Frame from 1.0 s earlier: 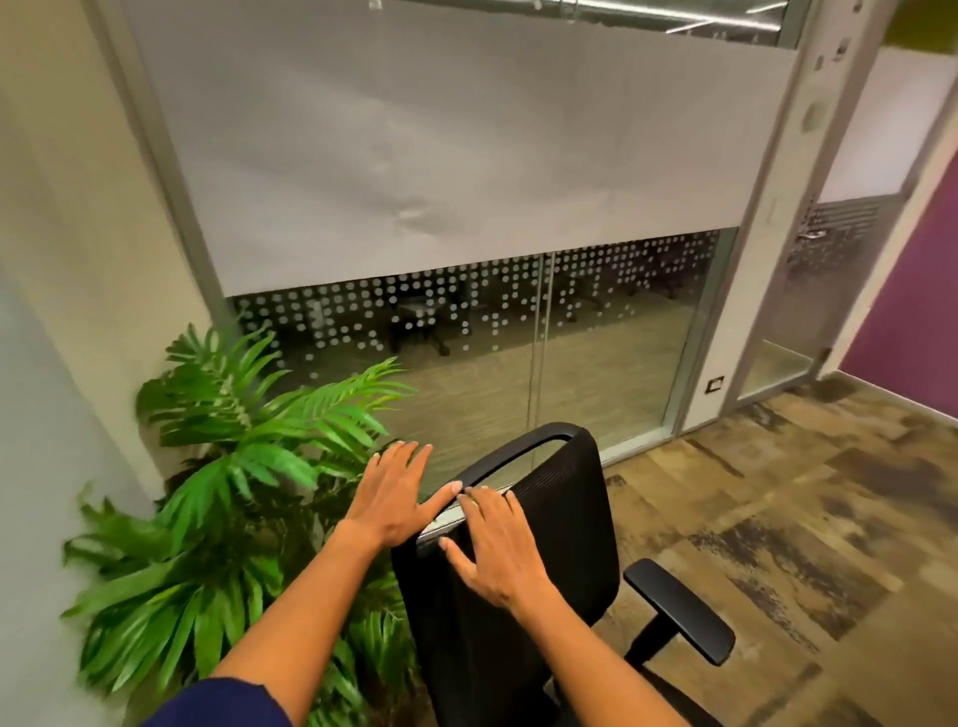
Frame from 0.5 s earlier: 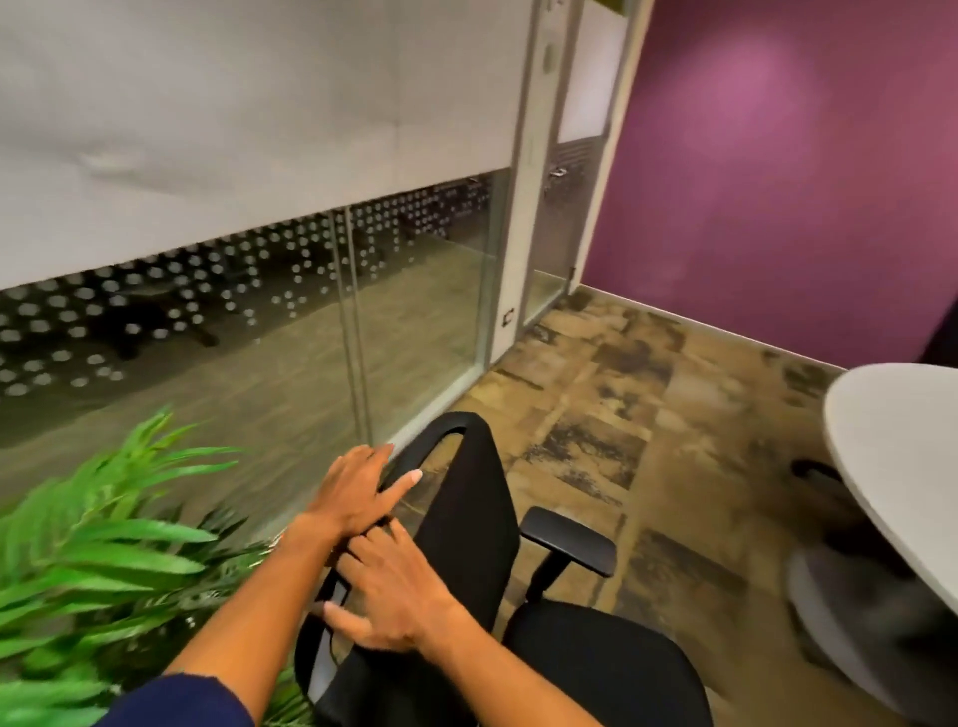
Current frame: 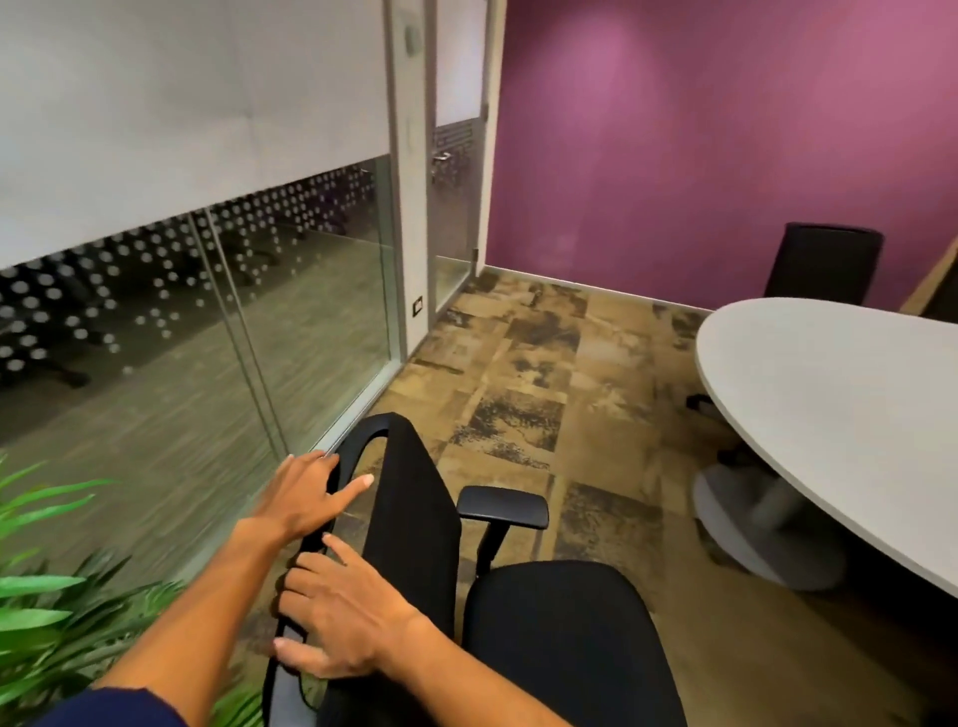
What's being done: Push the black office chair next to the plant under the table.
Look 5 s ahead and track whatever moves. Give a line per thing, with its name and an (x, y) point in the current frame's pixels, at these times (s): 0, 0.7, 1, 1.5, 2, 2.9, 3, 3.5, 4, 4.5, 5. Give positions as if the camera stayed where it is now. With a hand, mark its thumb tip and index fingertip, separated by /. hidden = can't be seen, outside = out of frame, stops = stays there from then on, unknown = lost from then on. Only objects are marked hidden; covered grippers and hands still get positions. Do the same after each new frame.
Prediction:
black office chair: (457, 600) (691, 675) (797, 713) outside outside outside outside outside outside outside outside
left hand: (369, 473)/(337, 487) (544, 519)/(527, 498) (669, 555)/(646, 543) outside/(924, 679) outside outside outside outside outside outside outside
right hand: (285, 626)/(307, 599) (550, 622)/(579, 541) (705, 627)/(728, 570) outside outside outside outside outside outside outside outside

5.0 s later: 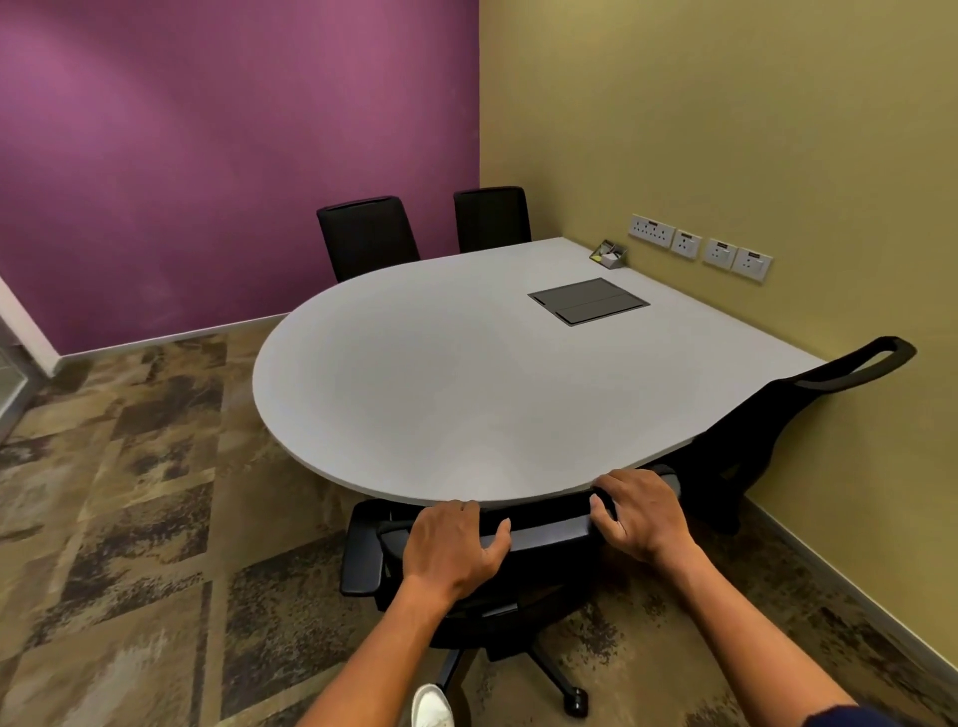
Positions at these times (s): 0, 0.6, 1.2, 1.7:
black office chair: (516, 570) (512, 534) (485, 500) (474, 495)
left hand: (508, 522)/(470, 528) (509, 481)/(471, 496) (471, 447)/(437, 462) (452, 441)/(421, 454)
right hand: (589, 494)/(601, 497) (585, 456)/(591, 457) (550, 437)/(563, 444) (533, 436)/(547, 443)

